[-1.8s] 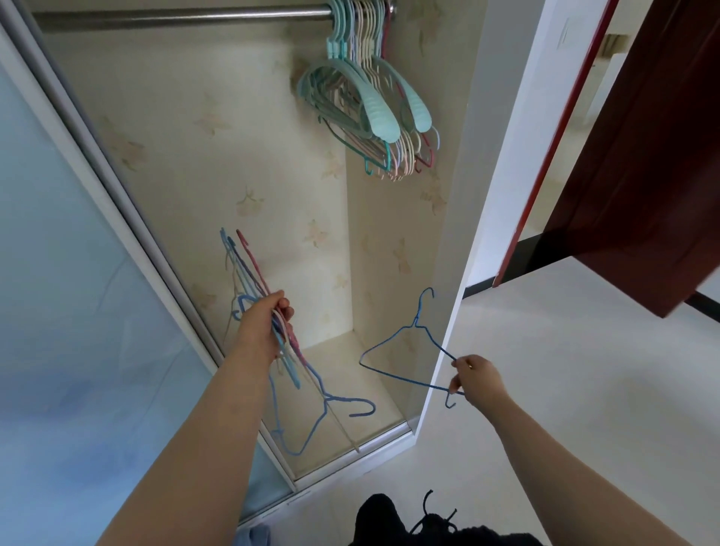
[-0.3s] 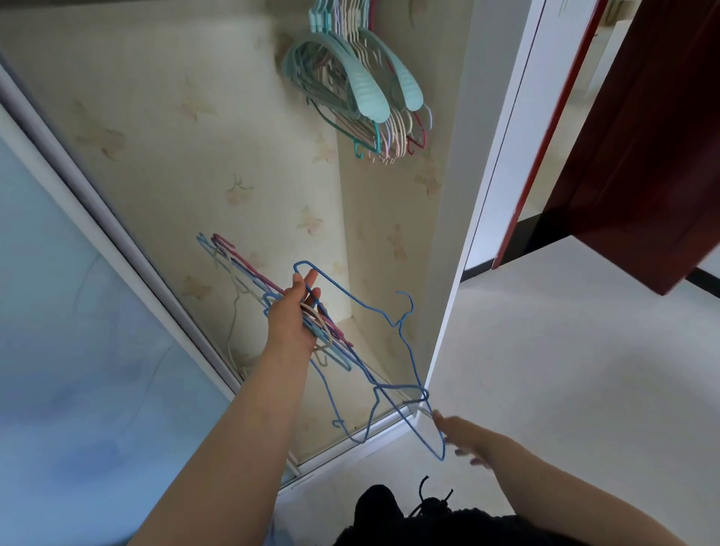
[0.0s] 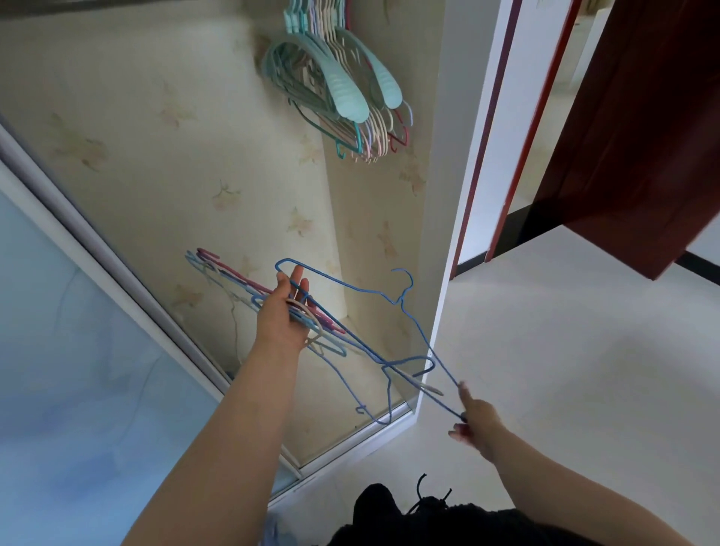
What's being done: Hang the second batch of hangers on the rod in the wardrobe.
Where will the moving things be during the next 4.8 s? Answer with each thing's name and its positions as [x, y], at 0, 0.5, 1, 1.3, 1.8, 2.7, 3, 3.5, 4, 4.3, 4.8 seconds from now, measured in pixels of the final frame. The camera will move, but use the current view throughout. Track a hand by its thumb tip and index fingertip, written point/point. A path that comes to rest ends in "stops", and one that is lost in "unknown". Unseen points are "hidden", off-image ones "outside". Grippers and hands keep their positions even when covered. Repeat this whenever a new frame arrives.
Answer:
bunch of colored wire hangers: [302, 321] [289, 327] [269, 333] [264, 334] [263, 312] [245, 277] [265, 289] [278, 360] [273, 368] [276, 368] [273, 376]
dark blue wire hanger: [380, 329] [357, 317] [301, 271] [279, 244] [272, 191] [283, 87] stops
pink wire hanger: [276, 293] [280, 298] [256, 302] [249, 305] [246, 280] [253, 254] [269, 267] [318, 333] [421, 224] [430, 224] [341, 219]
purple wire hanger: hidden hidden hidden hidden hidden [251, 253] [263, 264] [311, 330] [324, 340] [332, 345] [328, 363]
light blue wire hanger: hidden hidden hidden hidden hidden [209, 241] [237, 239] [286, 294] [271, 323] [279, 322] [282, 328]
medium blue wire hanger: [354, 366] [318, 389] [307, 382] [306, 384] [309, 362] [284, 348] [285, 359] [275, 443] [275, 459] [277, 459] [272, 469]
left hand: [284, 273]/[303, 271] [287, 295]/[289, 304] [258, 299]/[265, 304] [253, 302]/[258, 305] [250, 279]/[254, 283] [234, 250]/[248, 250] [264, 260]/[283, 260] [277, 324]/[299, 335] [268, 336]/[286, 343] [276, 342]/[297, 347] [284, 351]/[304, 358]
right hand: [460, 382]/[459, 409] [459, 357]/[458, 382] [392, 306]/[397, 319] [383, 292]/[385, 302] [336, 223]/[343, 245] [332, 159]/[351, 170] [266, 260]/[288, 263] [383, 284]/[385, 290] [455, 295]/[452, 306] [468, 299]/[462, 316] [428, 288]/[419, 306]

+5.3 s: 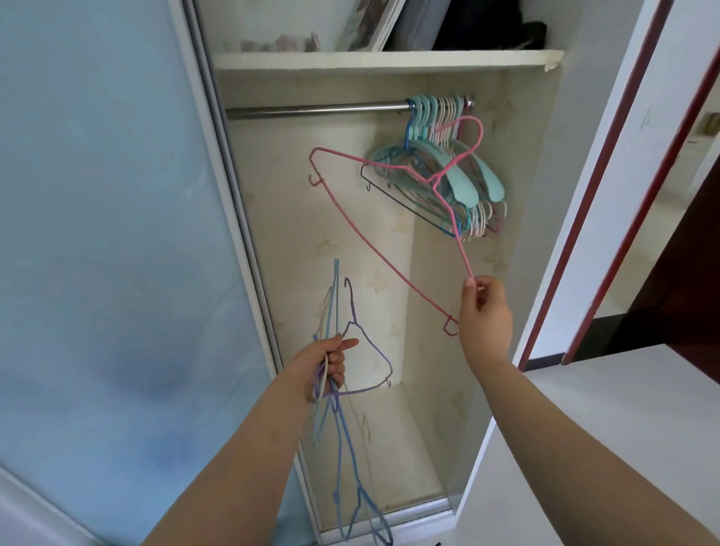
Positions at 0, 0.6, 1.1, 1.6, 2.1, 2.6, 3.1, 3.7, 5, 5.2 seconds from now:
bunch of colored wire hangers: [336, 377] [337, 317] [324, 306] [334, 342] [312, 363] [321, 371] [337, 337] [327, 314] [343, 366] [330, 377]
pink wire hanger: [407, 222] [377, 172] [408, 182] [414, 187] stops
purple wire hanger: [358, 358] [356, 296] [344, 284] [381, 325] [408, 352] [399, 290] [377, 191] [406, 178] [410, 187] [410, 187]
white wire hanger: hidden hidden hidden hidden hidden hidden [378, 384] [365, 328] [415, 386] [436, 385]
light blue wire hanger: [331, 343] [328, 286] [316, 276] [352, 304] [315, 324] [306, 333] [320, 302] [312, 278] [348, 325] [323, 331]
white wire hanger: hidden hidden hidden hidden hidden hidden hidden hidden [325, 316] [310, 327]
medium blue wire hanger: [345, 456] [353, 386] [336, 375] [328, 421] [320, 436] [334, 414] [353, 386] [349, 366] [356, 435] [350, 447]
left hand: [344, 336]/[357, 345] [338, 284]/[352, 289] [329, 276]/[342, 277] [339, 311]/[360, 324] [315, 321]/[324, 332] [323, 321]/[312, 326] [341, 296]/[331, 300] [338, 284]/[336, 269] [351, 341]/[364, 342] [337, 341]/[351, 342]
right hand: [470, 281]/[466, 287] [418, 186]/[407, 161] [421, 196]/[418, 183] [428, 324]/[430, 290] [475, 355]/[484, 362] [465, 331]/[476, 345] [417, 233]/[406, 214] [410, 199]/[411, 192] [405, 315]/[413, 353] [434, 313]/[435, 344]

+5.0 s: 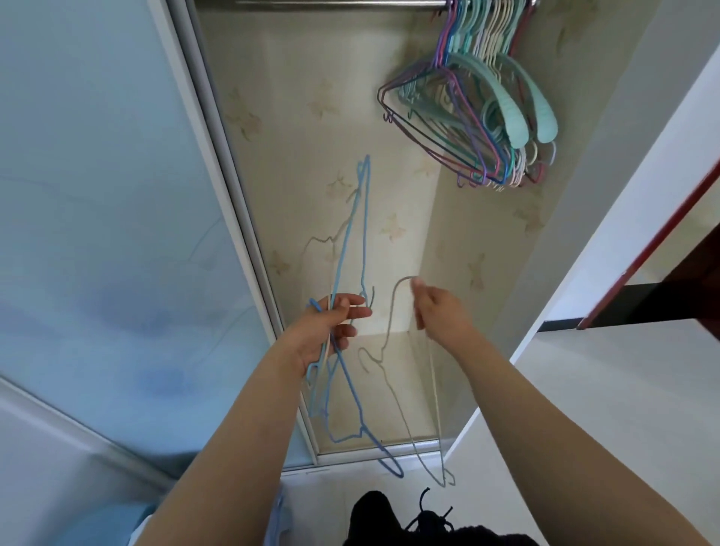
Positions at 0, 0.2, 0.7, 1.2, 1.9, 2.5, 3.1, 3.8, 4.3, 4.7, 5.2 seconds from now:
bunch of colored wire hangers: [338, 326] [322, 336] [333, 332] [328, 298] [336, 279] [330, 303] [338, 334] [339, 347] [322, 345] [325, 317] [326, 255]
white wire hanger: [411, 366] [436, 365] [420, 322] [430, 74] [442, 104] [428, 117] [428, 117] [428, 117] [428, 117] [428, 117] hidden
light blue wire hanger: [347, 281] [319, 286] [327, 286] [324, 264] [336, 238] [331, 257] [374, 221] [452, 195] [421, 202] [413, 195] [410, 91]
white wire hanger: [322, 270] [304, 280] [315, 281] [315, 253] [323, 233] [322, 252] [318, 277] [330, 282] [317, 274] [322, 253] [325, 188]
medium blue wire hanger: [344, 400] [337, 410] [351, 395] [345, 357] [334, 353] [364, 379] [374, 368] [368, 393] [319, 396] [334, 381] [333, 304]
left hand: [349, 300]/[363, 303] [334, 298]/[349, 301] [340, 283]/[352, 291] [348, 259]/[350, 257] [338, 219]/[358, 231] [337, 255]/[356, 254] [338, 297]/[354, 287] [329, 269]/[330, 305] [325, 288]/[349, 305] [320, 246]/[346, 272] [330, 194]/[347, 197]
right hand: [413, 277]/[417, 319] [448, 277]/[444, 311] [430, 271]/[439, 311] [472, 115]/[458, 166] [457, 162]/[449, 163] [340, 277]/[331, 305] [405, 279]/[388, 272] [431, 284]/[414, 287] [436, 274]/[426, 266] [418, 222]/[415, 206] [426, 85]/[428, 67]

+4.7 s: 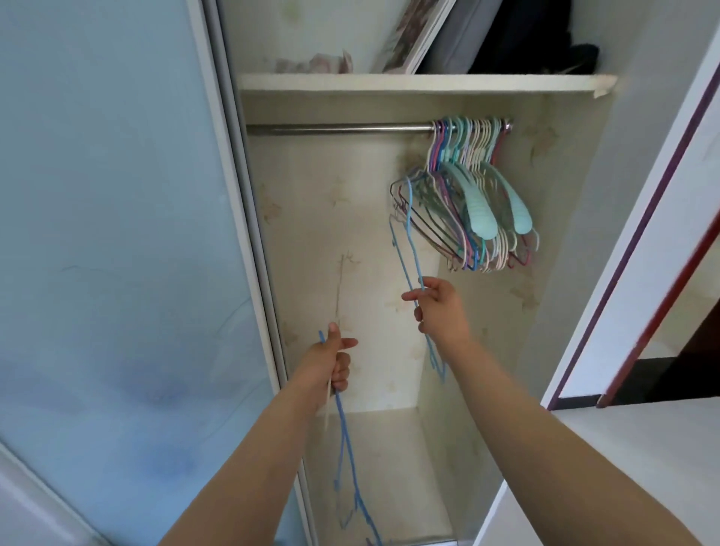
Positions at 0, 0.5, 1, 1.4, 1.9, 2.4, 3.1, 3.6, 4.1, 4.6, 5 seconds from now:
bunch of colored wire hangers: [336, 388] [339, 329] [339, 319] [348, 306] hidden hidden hidden hidden hidden hidden hidden
light blue wire hanger: [416, 276] [411, 192] [431, 204] [430, 209] [430, 209] [430, 209] [430, 209] hidden hidden hidden hidden
white wire hanger: [335, 326] [338, 271] [339, 266] [324, 262] [339, 272] [348, 251] [411, 216] [399, 201] [421, 214] stops
medium blue wire hanger: [344, 456] [343, 379] [339, 370] [369, 361] [354, 351] [371, 345] [364, 387] [336, 340] [344, 343] [353, 352] [415, 371]
left hand: [334, 320]/[357, 344] [344, 274]/[358, 276] [336, 251]/[359, 265] [350, 253]/[353, 245] [377, 279]/[378, 296] [354, 304]/[369, 312] [362, 310]/[379, 312] [352, 271]/[360, 267] [352, 264]/[364, 272] [400, 272]/[409, 289] [390, 281]/[393, 286]
right hand: [422, 299]/[419, 285] [424, 187]/[425, 173] [437, 208]/[443, 189] [351, 302]/[355, 292] [404, 295]/[388, 299] [411, 305]/[397, 306] [450, 228]/[445, 246] [455, 208]/[451, 220] [456, 236]/[453, 218] [419, 271]/[386, 259] [409, 277]/[426, 284]

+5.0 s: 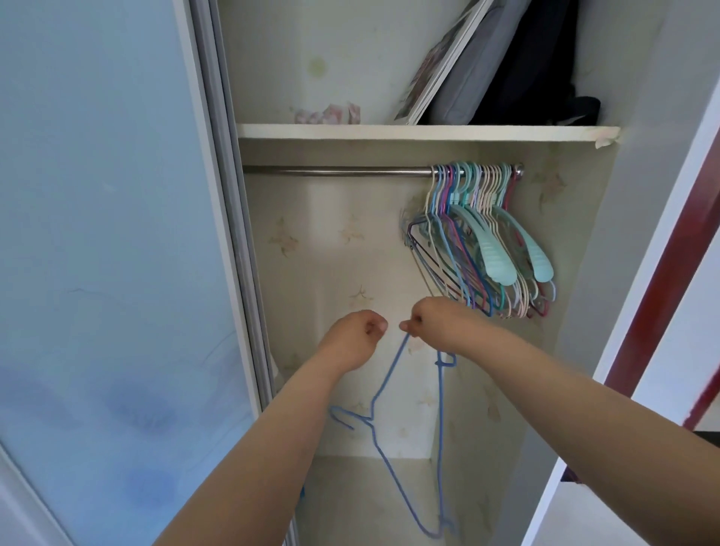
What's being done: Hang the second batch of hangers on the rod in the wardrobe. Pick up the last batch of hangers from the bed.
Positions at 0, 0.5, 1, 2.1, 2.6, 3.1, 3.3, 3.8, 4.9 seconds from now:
medium blue wire hanger: [409, 422] [385, 294] [411, 232] [419, 250] [419, 250] hidden hidden hidden hidden
left hand: [380, 324]/[385, 329] [348, 313]/[342, 312] [354, 319]/[347, 318] [358, 414]/[371, 416] outside unknown
right hand: [399, 322]/[418, 330] [426, 274]/[427, 298] [439, 262]/[430, 273] [433, 409]/[419, 403] outside unknown

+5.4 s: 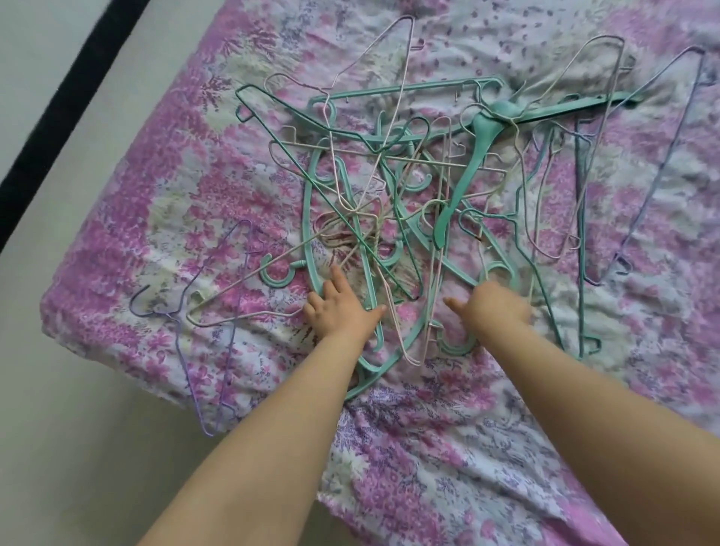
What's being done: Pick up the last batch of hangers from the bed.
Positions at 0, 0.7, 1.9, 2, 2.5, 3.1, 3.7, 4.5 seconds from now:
bunch of green and white hangers: [377, 220] [384, 243] [496, 378] [555, 402] outside hidden hidden hidden
left hand: [385, 303]/[330, 263] [404, 292]/[360, 288] outside/[617, 532] unknown
right hand: [448, 292]/[490, 301] [422, 294]/[452, 299] outside/[550, 493] outside unknown

